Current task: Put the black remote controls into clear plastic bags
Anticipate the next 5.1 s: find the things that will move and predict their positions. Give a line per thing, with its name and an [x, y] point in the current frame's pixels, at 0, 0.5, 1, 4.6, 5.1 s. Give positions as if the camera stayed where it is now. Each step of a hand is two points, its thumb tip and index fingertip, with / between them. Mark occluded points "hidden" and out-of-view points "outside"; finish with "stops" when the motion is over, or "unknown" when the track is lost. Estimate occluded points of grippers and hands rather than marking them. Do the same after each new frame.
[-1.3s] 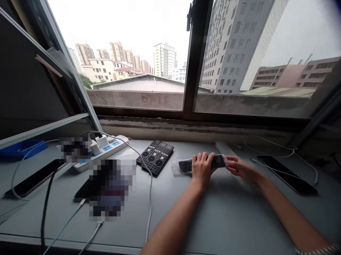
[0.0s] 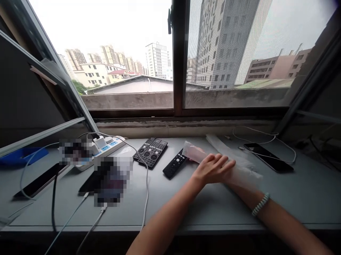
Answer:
clear plastic bag: [213, 161] [202, 158] [189, 146] [209, 156] [209, 156]
black remote control: [156, 154] [156, 154] [156, 154] [169, 149] [164, 150]
black remote control: [150, 152] [150, 152] [150, 152] [150, 152] [164, 145]
left hand: [226, 170]/[231, 162] [217, 164]/[220, 154] [193, 147]/[192, 134] [192, 150]/[184, 140] [186, 149]/[180, 143]

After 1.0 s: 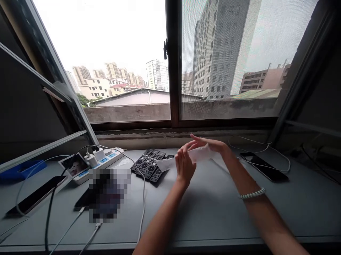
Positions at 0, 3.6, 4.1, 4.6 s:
black remote with white buttons: [161, 171] [160, 171] [155, 173] [154, 174]
clear plastic bag: [185, 157] [207, 167] stops
black remote control: [155, 166] [167, 160] [163, 161] [157, 162]
black remote control: [148, 164] [148, 164] [163, 155] [159, 156]
left hand: [190, 157]/[188, 145] [189, 160]/[181, 151] [183, 159]/[178, 153] [181, 158]/[174, 150]

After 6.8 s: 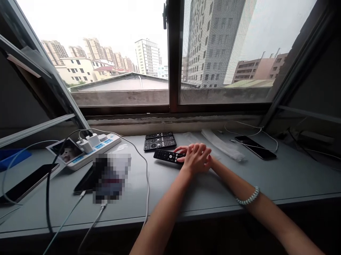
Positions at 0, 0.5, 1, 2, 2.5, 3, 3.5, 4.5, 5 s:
black remote with white buttons: [170, 157] [206, 126] [205, 128] [206, 133] [197, 132] [205, 127] [203, 130] [208, 135] [204, 139]
clear plastic bag: [196, 142] [196, 142] [195, 145] [174, 145] [174, 145] [174, 145] [168, 147] [164, 147] [165, 146]
left hand: [208, 157]/[208, 153] [202, 153]/[204, 144] [204, 155]/[202, 156] [241, 177]/[240, 153] [239, 171]/[249, 166] [202, 142]/[204, 138] [190, 147]/[189, 144] [179, 144]/[167, 136] [179, 144]/[171, 137]
right hand: [178, 157]/[175, 150] [212, 129]/[211, 125] [211, 132]/[211, 129] [211, 128]/[212, 128] [194, 133]/[192, 131] [204, 129]/[199, 126] [208, 138]/[199, 136] [209, 137]/[205, 134] [205, 141]/[200, 138]

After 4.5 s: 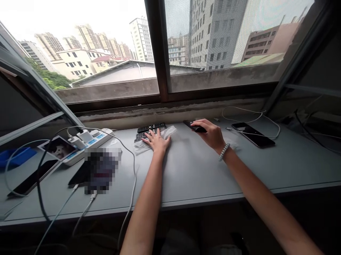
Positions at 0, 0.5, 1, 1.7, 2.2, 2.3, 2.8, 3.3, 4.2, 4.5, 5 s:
clear plastic bag: [155, 140] [156, 139] [152, 140] [155, 145] [155, 144] [154, 144] [153, 143] [155, 145] [156, 152] [159, 149] [159, 146]
left hand: [169, 136]/[158, 129] [170, 137]/[162, 129] [167, 137]/[156, 129] [171, 142]/[169, 136] [171, 135]/[166, 127] [171, 134]/[164, 126] [169, 132]/[168, 126] [170, 126]/[172, 127] [179, 137]/[180, 140] [185, 141]/[182, 141] [184, 132]/[182, 135]
right hand: [196, 129]/[191, 126] [193, 133]/[187, 131] [194, 135]/[187, 132] [200, 137]/[192, 134] [201, 136]/[192, 134] [200, 137]/[191, 135] [199, 136]/[192, 134] [211, 125]/[211, 127] [195, 136]/[193, 133] [197, 137]/[193, 135] [202, 134]/[198, 133]

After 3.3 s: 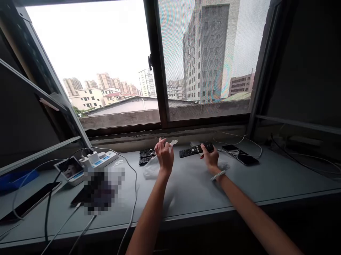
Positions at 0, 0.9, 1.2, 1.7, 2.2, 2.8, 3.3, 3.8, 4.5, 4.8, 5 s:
black remote with white buttons: [195, 150] [188, 151] [187, 151] [193, 145] [190, 148] [198, 145] [197, 150] [198, 153] [198, 153] [196, 153] [194, 154]
clear plastic bag: [157, 162] [158, 171] [160, 168] [161, 164] [158, 166] [161, 165] [161, 165] [160, 164] [160, 165] [160, 164] [158, 165]
left hand: [170, 146]/[172, 147] [178, 157]/[179, 160] [184, 160]/[181, 161] [181, 152]/[181, 155] [175, 156]/[179, 153] [181, 156]/[179, 155] [179, 156]/[179, 150] [184, 162]/[182, 159] [184, 164]/[182, 158] [183, 161]/[183, 160] [181, 162]/[182, 161]
right hand: [203, 145]/[204, 148] [191, 155]/[189, 152] [192, 155]/[189, 154] [197, 153]/[193, 152] [195, 154]/[190, 154] [208, 143]/[208, 141] [211, 144]/[208, 144] [208, 145]/[206, 145] [212, 141]/[209, 147] [208, 141]/[207, 147] [206, 141]/[203, 147]

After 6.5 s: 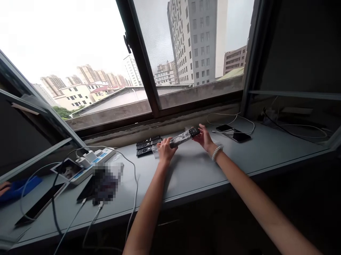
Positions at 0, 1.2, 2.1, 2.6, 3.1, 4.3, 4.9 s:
black remote with white buttons: [181, 139] [179, 146] [175, 151] [172, 154] [172, 154] [164, 160] [166, 156]
clear plastic bag: [173, 143] [177, 147] [176, 152] [173, 155] [173, 154] [165, 159] [167, 156]
left hand: [176, 146]/[172, 139] [183, 148]/[180, 143] [191, 152]/[186, 142] [187, 153]/[183, 145] [187, 152]/[182, 143] [173, 148]/[175, 148] [180, 147]/[181, 144]
right hand: [198, 126]/[192, 129] [189, 141]/[187, 136] [190, 143]/[188, 137] unknown

